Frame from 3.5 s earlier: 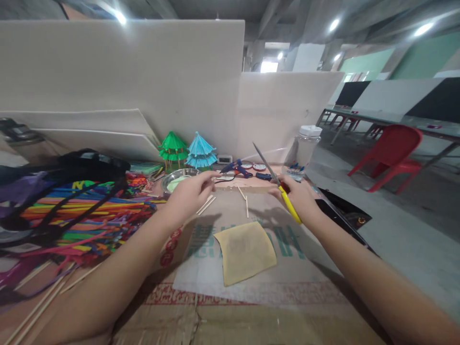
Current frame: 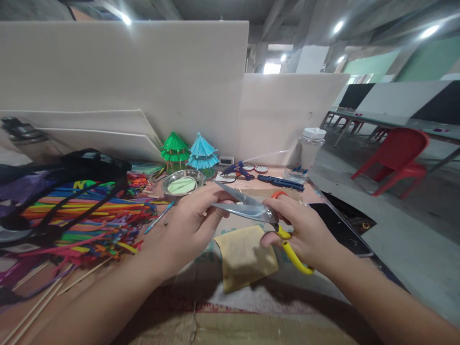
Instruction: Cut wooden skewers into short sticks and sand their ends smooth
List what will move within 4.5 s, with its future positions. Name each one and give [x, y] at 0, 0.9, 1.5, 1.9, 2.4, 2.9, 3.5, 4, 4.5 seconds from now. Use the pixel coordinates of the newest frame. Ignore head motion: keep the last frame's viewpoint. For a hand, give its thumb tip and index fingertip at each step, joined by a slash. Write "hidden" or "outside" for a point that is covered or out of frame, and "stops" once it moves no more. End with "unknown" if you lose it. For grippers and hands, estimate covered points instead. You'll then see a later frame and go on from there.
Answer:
scissors with yellow and red handles: [269, 215] [268, 211] [269, 214] [279, 205] [269, 211] [270, 214] [270, 213] [268, 215] [280, 200]
short wooden stick: [217, 205] [219, 202] [222, 204] [228, 202] [215, 204] [216, 207] [216, 205] [217, 209] [226, 194]
left hand: [223, 204]/[236, 208] [227, 200]/[226, 216] [230, 204]/[232, 219] [240, 205]/[248, 203] [228, 202]/[238, 204] [223, 206]/[239, 212] [223, 204]/[225, 218] [221, 209]/[235, 215] [230, 194]/[237, 202]
right hand: [261, 246]/[259, 211] [257, 233]/[263, 210] [259, 242]/[262, 212] [273, 244]/[264, 195] [261, 249]/[258, 202] [260, 250]/[258, 208] [258, 244]/[261, 209] [262, 256]/[259, 208] [269, 227]/[265, 191]

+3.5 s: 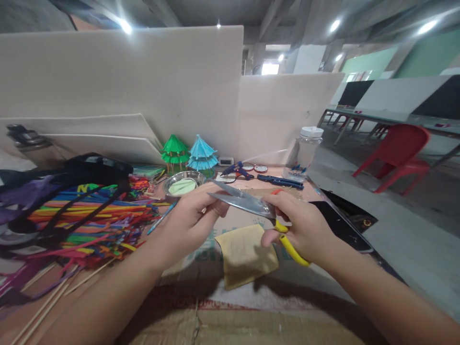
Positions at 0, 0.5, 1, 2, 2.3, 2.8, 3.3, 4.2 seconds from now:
scissors with yellow and red handles: [268, 211] [266, 212] [277, 198] [268, 209] [268, 211] [276, 199] [270, 208] [276, 200]
short wooden stick: [215, 204] [216, 208] [225, 193] [214, 203] [214, 205] [228, 195] [215, 199] [216, 200]
left hand: [222, 203]/[224, 217] [220, 207]/[234, 213] [228, 192]/[235, 200] [220, 203]/[235, 206] [219, 205]/[230, 212] [227, 192]/[235, 198] [230, 195]/[236, 197] [227, 197]/[237, 199]
right hand: [257, 241]/[260, 207] [260, 252]/[257, 206] [267, 223]/[263, 189] [263, 245]/[259, 203] [261, 247]/[257, 205] [259, 224]/[260, 193] [263, 244]/[257, 198] [257, 224]/[259, 191]

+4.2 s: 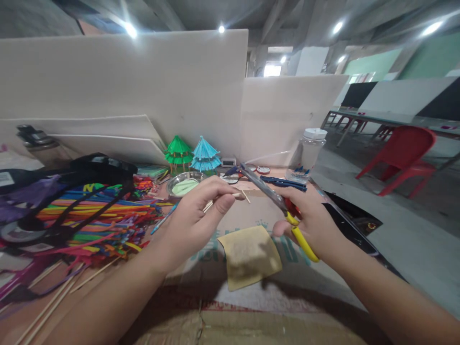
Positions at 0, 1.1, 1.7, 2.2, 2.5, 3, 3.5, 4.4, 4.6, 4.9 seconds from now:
scissors with yellow and red handles: [280, 201] [274, 211] [274, 206] [272, 210] [273, 211] [275, 210] [274, 206] [273, 211] stops
left hand: [233, 198]/[242, 200] [235, 202]/[246, 204] [234, 196]/[238, 197] [235, 200]/[241, 201] [236, 202]/[242, 202] [237, 200]/[241, 203] [233, 194]/[239, 201] [232, 199]/[235, 208] [229, 200]/[237, 207] [228, 202]/[239, 206]
right hand: [262, 225]/[263, 193] [265, 241]/[267, 210] [265, 241]/[261, 197] [264, 247]/[260, 203] [265, 243]/[263, 205] [260, 228]/[264, 206] [260, 241]/[260, 196] [263, 244]/[262, 206] [268, 250]/[260, 203] [265, 244]/[261, 206]

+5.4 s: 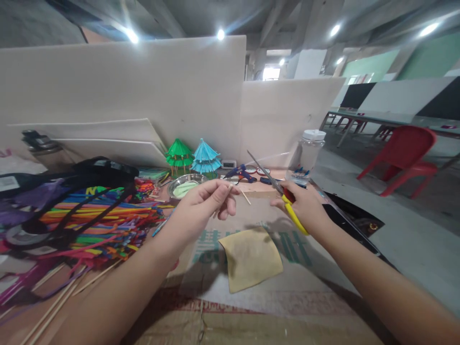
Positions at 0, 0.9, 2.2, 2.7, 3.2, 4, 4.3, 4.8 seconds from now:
scissors with yellow and red handles: [279, 189] [277, 201] [276, 202] [292, 181] [289, 188] [285, 190] stops
short wooden stick: [247, 198] [247, 198] [260, 210] [243, 204] [228, 188] [241, 200] [238, 201] [241, 186]
left hand: [232, 185]/[239, 195] [227, 187]/[225, 194] [269, 207]/[270, 200] [251, 195]/[245, 194] [233, 175]/[229, 175] [246, 199]/[244, 196] [241, 197]/[234, 196] [237, 190]/[243, 192]
right hand: [268, 199]/[274, 190] [273, 206]/[277, 197] [272, 206]/[276, 199] [280, 188]/[282, 180] [274, 196]/[276, 186] [272, 200]/[275, 188] [271, 201]/[276, 189] [271, 205]/[275, 192]

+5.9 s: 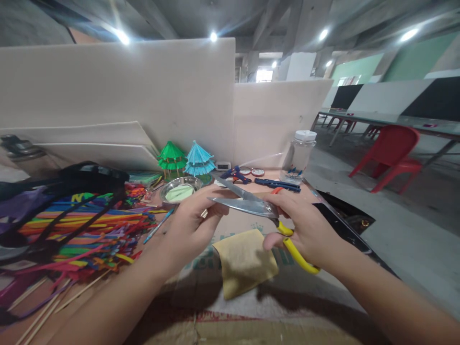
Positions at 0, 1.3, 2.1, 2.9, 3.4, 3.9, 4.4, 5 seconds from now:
short wooden stick: [213, 206] [218, 200] [215, 203] [217, 201] [227, 197] [215, 206] [216, 204] [217, 199]
left hand: [221, 206]/[233, 211] [232, 196]/[236, 198] [227, 202]/[240, 203] [225, 199]/[233, 214] [227, 199]/[236, 207] [225, 206]/[233, 214] [230, 202]/[229, 219] [228, 198]/[232, 210]
right hand: [264, 254]/[253, 202] [255, 235]/[252, 193] [255, 233]/[252, 198] [255, 242]/[249, 194] [261, 245]/[254, 193] [262, 253]/[251, 197] [259, 246]/[253, 201] [261, 253]/[252, 201]

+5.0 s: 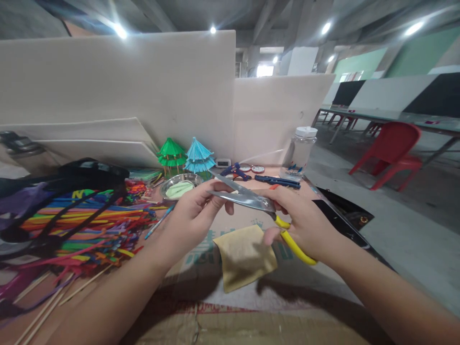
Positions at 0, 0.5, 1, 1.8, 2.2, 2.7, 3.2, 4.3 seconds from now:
scissors with yellow and red handles: [267, 205] [269, 207] [269, 205] [270, 210] [287, 192] [287, 183] [281, 188] [281, 188]
short wooden stick: [217, 195] [214, 198] [218, 195] [218, 198] [229, 189] hidden hidden hidden
yellow sandpaper sheet: [245, 257] [245, 257] [245, 257] [245, 257] [245, 257] [247, 259] [209, 243] [237, 239]
left hand: [228, 193]/[232, 205] [226, 197]/[232, 204] [229, 194]/[230, 205] [230, 193]/[230, 197] [231, 191]/[225, 197] [250, 226]/[248, 216] [211, 245]/[217, 226] [244, 199]/[256, 204]
right hand: [261, 247]/[252, 197] [260, 251]/[248, 193] [256, 234]/[253, 193] [254, 235]/[253, 202] [295, 198]/[288, 191] [286, 189]/[282, 180] [252, 206]/[246, 190] [247, 228]/[235, 217]

